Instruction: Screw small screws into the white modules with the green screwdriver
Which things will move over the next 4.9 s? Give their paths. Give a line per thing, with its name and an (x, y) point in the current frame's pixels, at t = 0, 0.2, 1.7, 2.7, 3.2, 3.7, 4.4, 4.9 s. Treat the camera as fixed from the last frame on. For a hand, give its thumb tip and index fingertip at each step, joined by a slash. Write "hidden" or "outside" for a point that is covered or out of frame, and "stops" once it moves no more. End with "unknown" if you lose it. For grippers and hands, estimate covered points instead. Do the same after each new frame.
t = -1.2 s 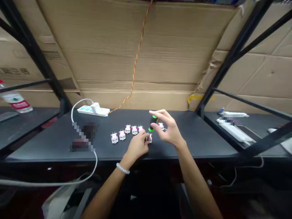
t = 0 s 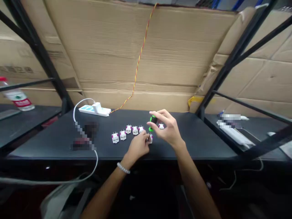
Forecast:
green and black screwdriver: (151, 127) (151, 128) (151, 128) (153, 129) (149, 128) (151, 128) (184, 118) (208, 121)
left hand: (146, 142)/(149, 143) (147, 143)/(150, 143) (146, 142)/(150, 143) (146, 142)/(150, 143) (146, 142)/(150, 143) (146, 142)/(150, 143) (162, 150)/(160, 136) (210, 200)/(185, 155)
right hand: (150, 123)/(149, 114) (153, 123)/(148, 115) (153, 121)/(147, 112) (147, 121)/(153, 120) (152, 121)/(146, 115) (150, 122)/(149, 117) (203, 116)/(206, 110) (245, 129)/(247, 121)

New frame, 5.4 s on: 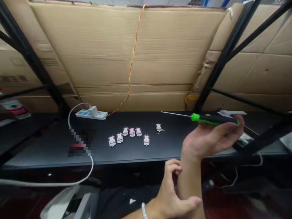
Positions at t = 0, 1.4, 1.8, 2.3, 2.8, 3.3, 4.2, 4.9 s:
green and black screwdriver: (199, 118) (159, 132) (157, 132) (156, 132) (156, 133) (152, 135) (146, 134) (186, 126)
left hand: (201, 207)/(180, 174) (143, 146)/(149, 143) (143, 146)/(149, 143) (143, 146)/(149, 143) (143, 146)/(149, 143) (144, 146)/(149, 144) (142, 146)/(150, 148) (150, 126)/(153, 126)
right hand: (234, 123)/(237, 116) (165, 125)/(164, 117) (163, 126)/(163, 117) (162, 127)/(162, 118) (161, 127)/(162, 118) (157, 132)/(158, 121) (147, 129)/(145, 123) (200, 118)/(202, 111)

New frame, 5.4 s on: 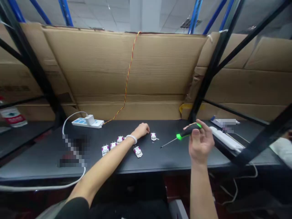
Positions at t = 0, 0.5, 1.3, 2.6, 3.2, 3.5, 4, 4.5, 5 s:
green and black screwdriver: (181, 136) (180, 137) (177, 137) (168, 138) (166, 139) (165, 139) (164, 139) (163, 139) (158, 141)
right hand: (193, 129)/(195, 121) (191, 130)/(194, 122) (186, 130)/(189, 122) (175, 132)/(178, 123) (173, 133)/(175, 124) (172, 133)/(174, 124) (170, 134)/(171, 125) (169, 134)/(170, 125) (162, 136)/(164, 126)

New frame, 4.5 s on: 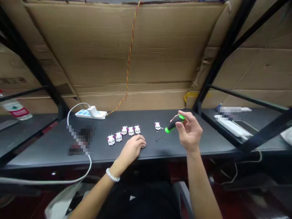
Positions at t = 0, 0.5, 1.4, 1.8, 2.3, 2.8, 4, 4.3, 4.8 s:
green and black screwdriver: (170, 128) (165, 129) (153, 131) (152, 131) (150, 131) (144, 132) stops
right hand: (176, 123)/(178, 113) (169, 124)/(171, 115) (157, 127)/(158, 118) (158, 126)/(157, 116) (158, 127)/(157, 115) (142, 126)/(142, 118) (142, 128)/(141, 119) (146, 128)/(142, 118) (141, 128)/(140, 117)

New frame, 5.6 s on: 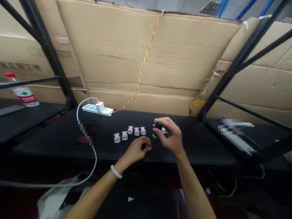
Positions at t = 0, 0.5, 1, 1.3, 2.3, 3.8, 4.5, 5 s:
right hand: (155, 129)/(154, 121) (157, 129)/(157, 121) (158, 127)/(156, 117) (158, 128)/(155, 118) (159, 128)/(157, 118) (162, 129)/(157, 118) stops

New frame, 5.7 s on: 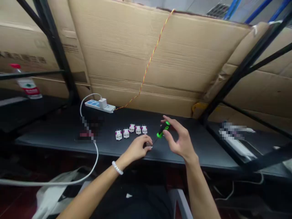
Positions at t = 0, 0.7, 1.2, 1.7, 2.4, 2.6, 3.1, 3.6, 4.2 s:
green and black screwdriver: (161, 133) (162, 133) (162, 133) (167, 135) (208, 142) (213, 144) (211, 143) (213, 143) (216, 143)
white and magenta module: (149, 145) (149, 145) (148, 145) (151, 145) (150, 135) (149, 133) (149, 128) stops
white and magenta module: hidden hidden hidden (166, 130) (166, 131) (164, 131) (152, 140) (150, 142) (150, 142)
left hand: (150, 148)/(152, 148) (150, 148)/(152, 147) (150, 148)/(152, 147) (152, 147)/(155, 146) (160, 131)/(165, 131) (161, 131)/(165, 133) (152, 143)/(155, 144) (166, 131)/(169, 131) (164, 129)/(167, 132)
right hand: (163, 130)/(162, 118) (159, 128)/(167, 126) (157, 123)/(169, 128) (164, 123)/(177, 133) (221, 128)/(222, 139) (227, 130)/(227, 141) (223, 128)/(222, 140) (225, 129)/(225, 140) (228, 129)/(228, 141)

